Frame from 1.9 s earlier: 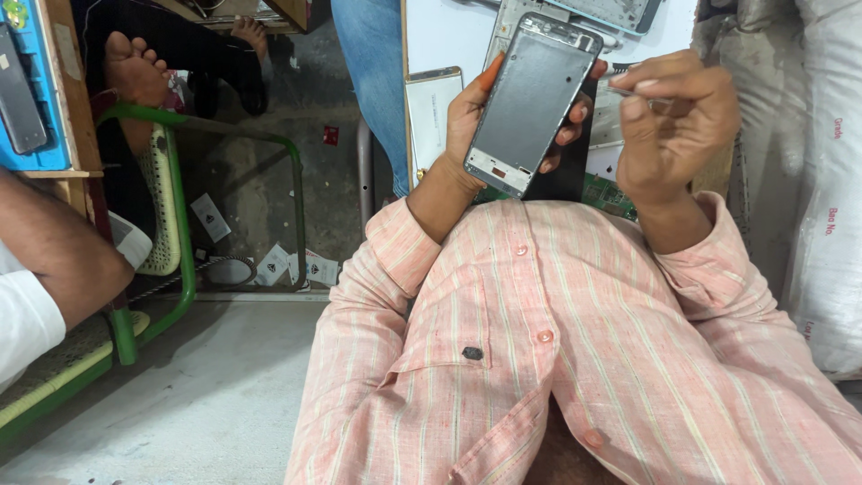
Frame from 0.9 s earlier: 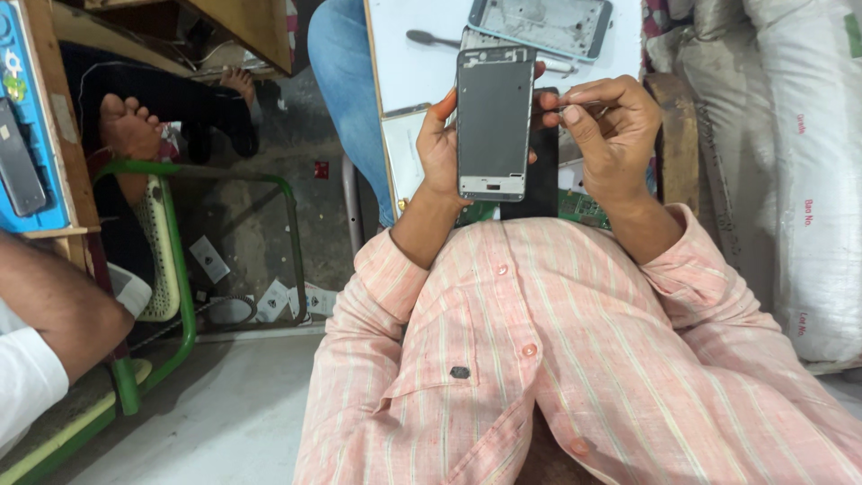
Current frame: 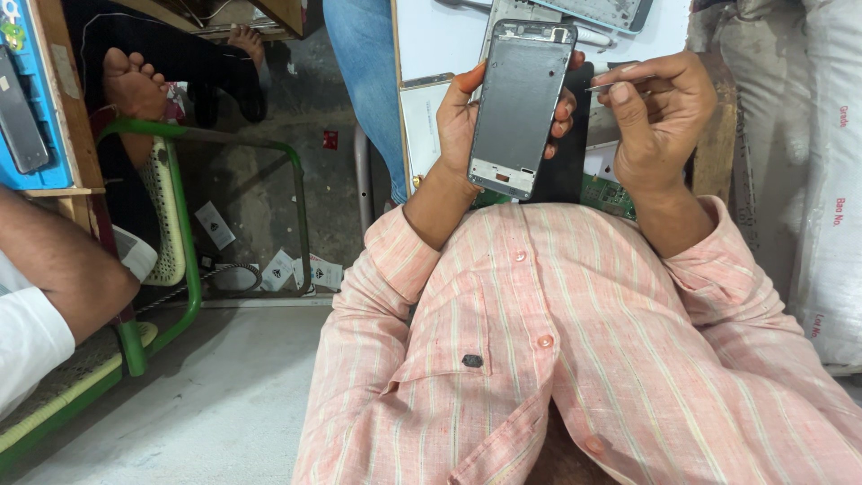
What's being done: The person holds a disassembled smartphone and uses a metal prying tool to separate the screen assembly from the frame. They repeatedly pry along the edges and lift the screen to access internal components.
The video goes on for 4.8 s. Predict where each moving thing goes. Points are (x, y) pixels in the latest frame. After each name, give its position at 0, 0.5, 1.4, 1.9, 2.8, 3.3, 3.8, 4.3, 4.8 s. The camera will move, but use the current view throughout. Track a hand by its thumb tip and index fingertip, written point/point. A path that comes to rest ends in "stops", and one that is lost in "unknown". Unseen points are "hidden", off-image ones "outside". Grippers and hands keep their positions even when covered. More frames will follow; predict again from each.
dark gray phone frame with silver end: (521, 109) (527, 104) (537, 107) (547, 106) (547, 100) (556, 96) (555, 102) (552, 115) (564, 114)
thin metal prying tool: (605, 86) (615, 81) (636, 81) (510, 179) (499, 167) (505, 158) (511, 148) (496, 190) (499, 188)
left hand: (478, 63)/(575, 56) (485, 58)/(567, 52) (503, 57)/(573, 68) (509, 60)/(557, 72) (513, 60)/(571, 76) (519, 65)/(557, 79) (524, 58)/(569, 68) (526, 69)/(577, 88) (532, 71)/(568, 88)
right hand: (619, 83)/(635, 76) (627, 75)/(644, 69) (645, 74)/(665, 66) (506, 178)/(514, 172) (504, 163)/(518, 161) (516, 146)/(528, 143) (518, 149)/(528, 149) (503, 192)/(506, 191) (507, 189)/(513, 185)

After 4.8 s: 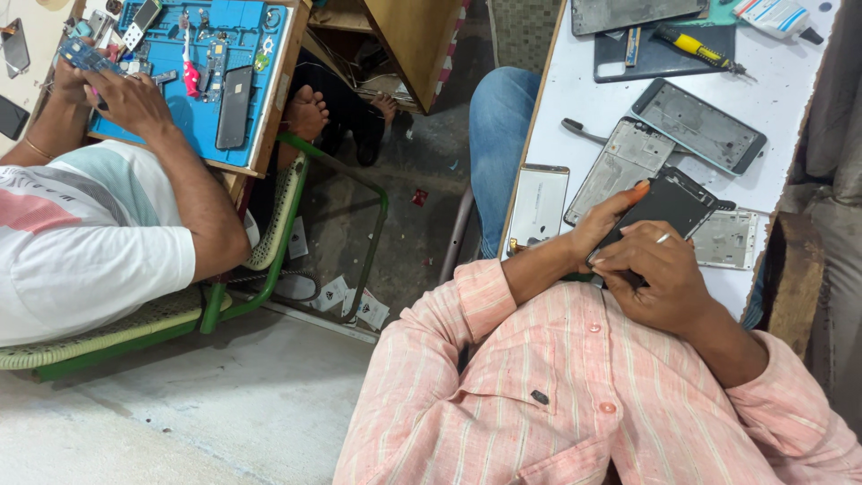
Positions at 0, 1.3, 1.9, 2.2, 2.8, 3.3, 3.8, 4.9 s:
dark gray phone frame with silver end: (657, 226) (643, 208) (665, 221) (655, 232) stops
thin metal prying tool: (593, 264) (592, 260) (751, 236) (733, 241) (712, 262) (692, 266) (702, 263) (698, 254)
left hand: (637, 185)/(666, 207) (618, 169)/(663, 184) (678, 209)/(667, 140) (672, 238)/(682, 202) (675, 245)/(685, 219) (673, 242)/(681, 228) (677, 240)/(689, 220) (675, 241)/(683, 217)
right hand: (599, 267)/(607, 265) (598, 260)/(605, 262) (778, 231)/(770, 222) (752, 238)/(746, 234) (729, 256)/(727, 253) (711, 259)/(704, 257) (719, 253)/(715, 257) (714, 239)/(706, 239)

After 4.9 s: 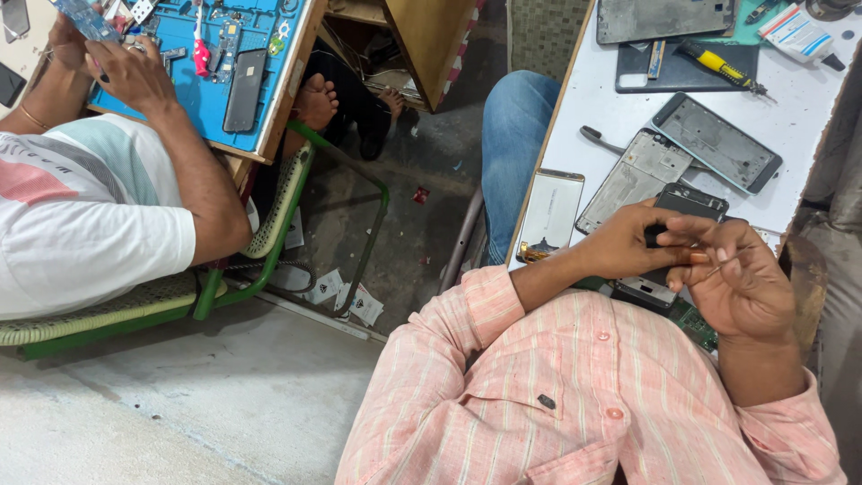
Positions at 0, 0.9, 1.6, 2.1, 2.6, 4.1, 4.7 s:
dark gray phone frame with silver end: (669, 247) (675, 244) (673, 250) (673, 249) (674, 224) (672, 228) (657, 201)
thin metal prying tool: (713, 271) (716, 266) (717, 276) (713, 275) (736, 235) (736, 230) (716, 253)
left hand: (687, 255)/(696, 233) (692, 247)/(703, 231) (692, 254)/(699, 235) (691, 253)/(697, 230) (693, 244)/(697, 210) (687, 232)/(686, 222) (651, 203)/(658, 212)
right hand: (730, 256)/(721, 256) (746, 256)/(739, 265) (740, 265)/(732, 269) (731, 265)/(721, 269) (746, 235)/(753, 236) (750, 230)/(754, 235) (730, 247)/(717, 253)

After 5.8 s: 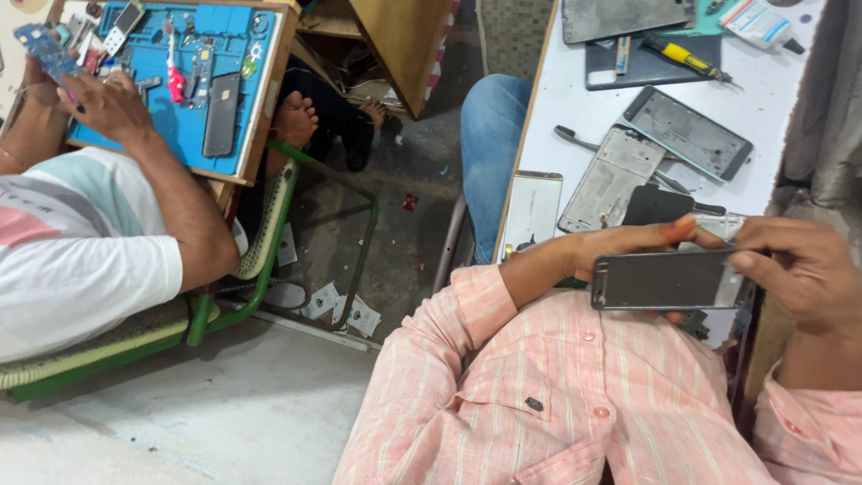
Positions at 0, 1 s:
dark gray phone frame with silver end: (669, 280) (647, 245)
left hand: (684, 219)/(719, 249) (645, 189)/(694, 203)
right hand: (738, 257)/(741, 263) (715, 189)/(738, 175)

